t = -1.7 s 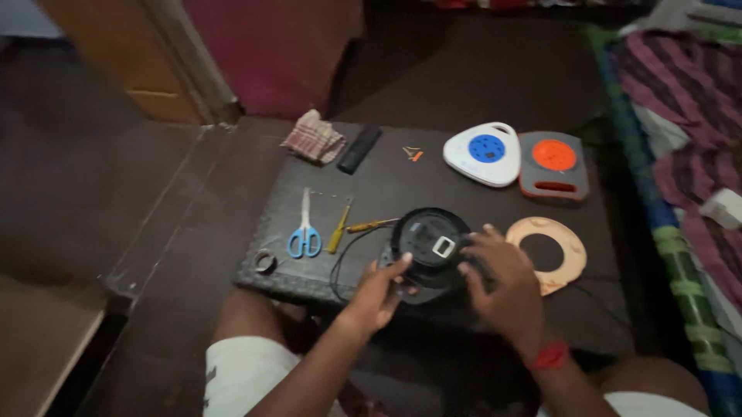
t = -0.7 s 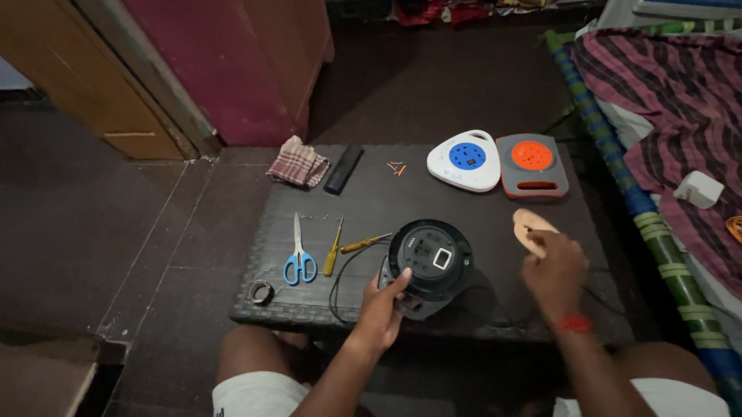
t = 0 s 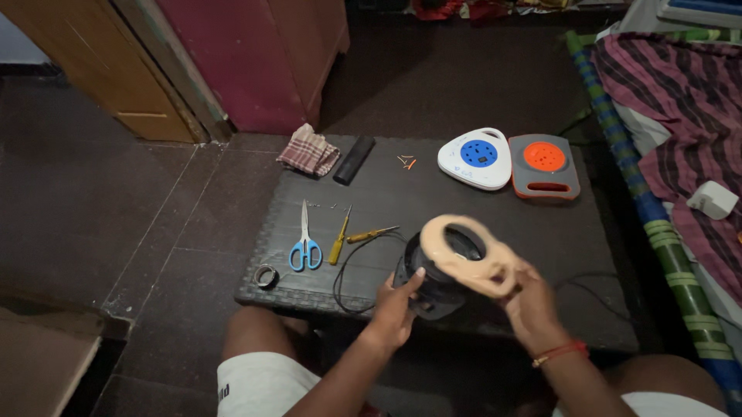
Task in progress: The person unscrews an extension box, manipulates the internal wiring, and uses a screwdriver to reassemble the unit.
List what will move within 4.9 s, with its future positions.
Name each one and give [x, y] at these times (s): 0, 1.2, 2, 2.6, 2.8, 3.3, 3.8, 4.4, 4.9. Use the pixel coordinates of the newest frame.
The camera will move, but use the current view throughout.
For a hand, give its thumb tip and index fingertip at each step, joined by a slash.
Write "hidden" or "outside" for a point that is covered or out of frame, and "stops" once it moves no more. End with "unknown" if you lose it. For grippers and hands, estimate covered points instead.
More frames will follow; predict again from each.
black extension reel body with socket face: [431, 278] [447, 278] [474, 276] [561, 272] [603, 275] [684, 282] [634, 272] [566, 252] [572, 255]
peach extension box cover: [467, 254] [499, 273] [470, 282] [551, 276] [592, 278] [669, 280] [625, 272] [560, 249] [566, 252]
black power cord with plug: [347, 272] [347, 272] [347, 272] [347, 272] [347, 272] [442, 279] [430, 275] [429, 279] [417, 283]
left hand: [421, 272]/[422, 268] [419, 272]/[438, 269] [405, 273]/[445, 273] [487, 314]/[485, 291] [508, 350]/[527, 313] [503, 288]/[499, 280] [421, 265]/[413, 267] [385, 255]/[376, 247] [366, 253]/[349, 243]
right hand: [512, 267]/[507, 251] [490, 274]/[510, 248] [500, 262]/[519, 237] [582, 272]/[576, 270] [636, 279]/[630, 274] [739, 296]/[722, 280] [679, 283]/[660, 287] [546, 281]/[569, 263] [387, 233]/[386, 223]

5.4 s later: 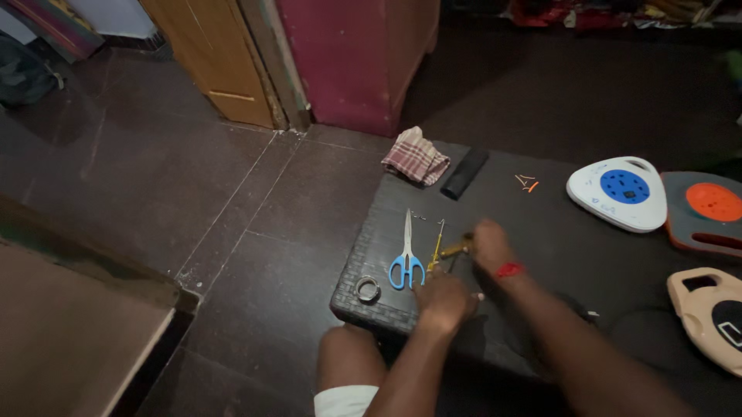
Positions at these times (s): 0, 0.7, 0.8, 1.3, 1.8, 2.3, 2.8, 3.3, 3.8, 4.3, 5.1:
black power cord with plug: [539, 327] [531, 315] [548, 321] [628, 360] [672, 363] [684, 384] [679, 382] [662, 382] [651, 379] [659, 378] [631, 367]
amber tester screwdriver: [457, 248] [441, 244] stops
left hand: [480, 297]/[449, 281] [482, 293]/[454, 272] [488, 299]/[464, 276] [575, 321]/[574, 330] [686, 371]/[693, 376] [637, 368]/[621, 340] [678, 376]/[656, 383] [642, 358]/[661, 397] [624, 349]/[625, 382] [666, 379]/outside [566, 296]/[606, 305]
right hand: [465, 245]/[465, 236] [525, 275]/[523, 268] [553, 270]/[552, 262] [720, 381]/[706, 370] [675, 368]/[658, 388] outside [706, 384]/[697, 375] [679, 375]/[675, 387] [662, 388]/[656, 396] [671, 412]/[651, 390] [679, 389]/outside

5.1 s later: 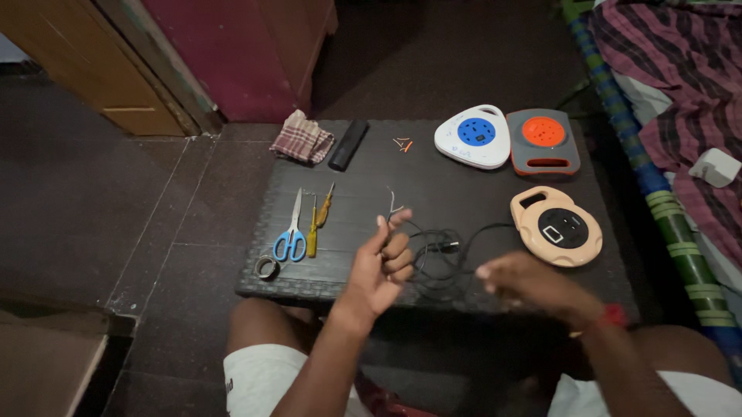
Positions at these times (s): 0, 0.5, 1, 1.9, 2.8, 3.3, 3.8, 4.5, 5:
black power cord with plug: [435, 257] [434, 252] [442, 253] [439, 256] [441, 264] [433, 260] [448, 269] [440, 275] [446, 263]
left hand: [382, 216]/[412, 216] [443, 254]/[475, 256] [395, 227]/[430, 214] [452, 257]/[479, 262] [456, 274]/[485, 281] [384, 224]/[424, 215] [450, 254]/[496, 294] [381, 227]/[450, 240] [422, 233]/[478, 267]
right hand: [483, 267]/[497, 290] [466, 259]/[453, 251] [447, 297]/[426, 281] [460, 269]/[459, 254] [471, 258]/[469, 259] [447, 297]/[452, 309] [480, 257]/[484, 268] [479, 279]/[492, 298] [458, 271]/[450, 261]

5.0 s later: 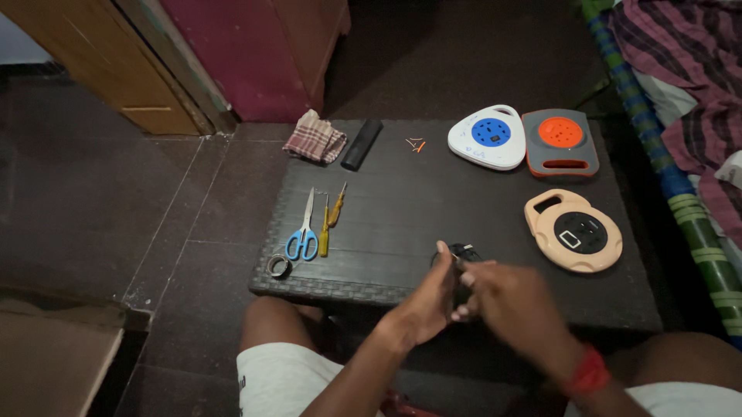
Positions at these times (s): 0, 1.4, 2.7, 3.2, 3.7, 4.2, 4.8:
black power cord with plug: [460, 269] [429, 264] [458, 280] [432, 262] [446, 280] [441, 267] [448, 269]
left hand: [436, 238]/[493, 273] [390, 225]/[434, 216] [443, 246]/[488, 269] [417, 234]/[458, 231] [421, 241]/[466, 263] [425, 244]/[464, 242] [416, 235]/[451, 249]
right hand: [473, 277]/[465, 267] [457, 306]/[448, 313] [503, 263]/[519, 267] [449, 301]/[446, 300] [523, 251]/[544, 253] [455, 305]/[448, 301] [480, 286]/[474, 278]

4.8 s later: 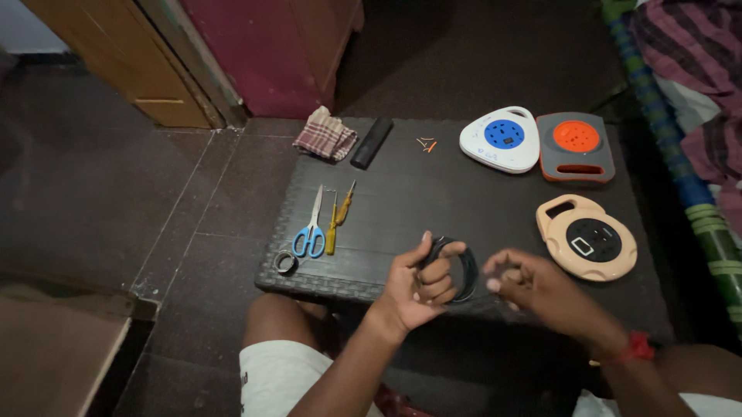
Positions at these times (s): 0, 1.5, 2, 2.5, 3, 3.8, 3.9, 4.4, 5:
black power cord with plug: [457, 269] [437, 245] [454, 264] [465, 258] [449, 259] [459, 268] [457, 271] [457, 264] [441, 246]
left hand: [426, 233]/[461, 248] [408, 229]/[421, 236] [435, 239]/[446, 254] [433, 235]/[446, 254] [432, 240]/[445, 254] [443, 254]/[445, 252] [445, 257]/[448, 253] [449, 253]/[457, 254] [430, 238]/[442, 246]
right hand: [489, 287]/[483, 279] [480, 296]/[476, 303] [487, 259]/[486, 238] [494, 245]/[485, 245] [467, 281]/[455, 283] [454, 279]/[452, 245] [467, 278]/[450, 247] [463, 275]/[472, 250] [509, 254]/[498, 253]

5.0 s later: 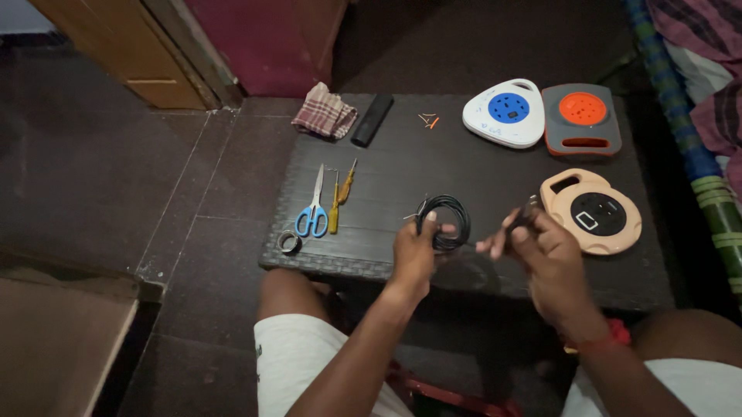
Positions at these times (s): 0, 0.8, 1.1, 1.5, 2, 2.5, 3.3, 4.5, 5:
black power cord with plug: [444, 222] [435, 223] [455, 220] [460, 253] [433, 238] [463, 256] [458, 257] [456, 243] [469, 240]
left hand: [432, 215]/[445, 223] [420, 215]/[439, 212] [446, 221]/[460, 220] [458, 243]/[465, 239] [436, 208]/[432, 224] [452, 221]/[452, 243] [474, 235]/[456, 237] [442, 229]/[450, 235] [465, 239]/[459, 232]
right hand: [514, 228]/[502, 228] [460, 242]/[474, 238] [468, 244]/[470, 256] [487, 266]/[495, 264] [481, 263]/[481, 267] [490, 244]/[485, 235] [474, 258]/[461, 253] [485, 247]/[476, 236] [534, 225]/[521, 216]

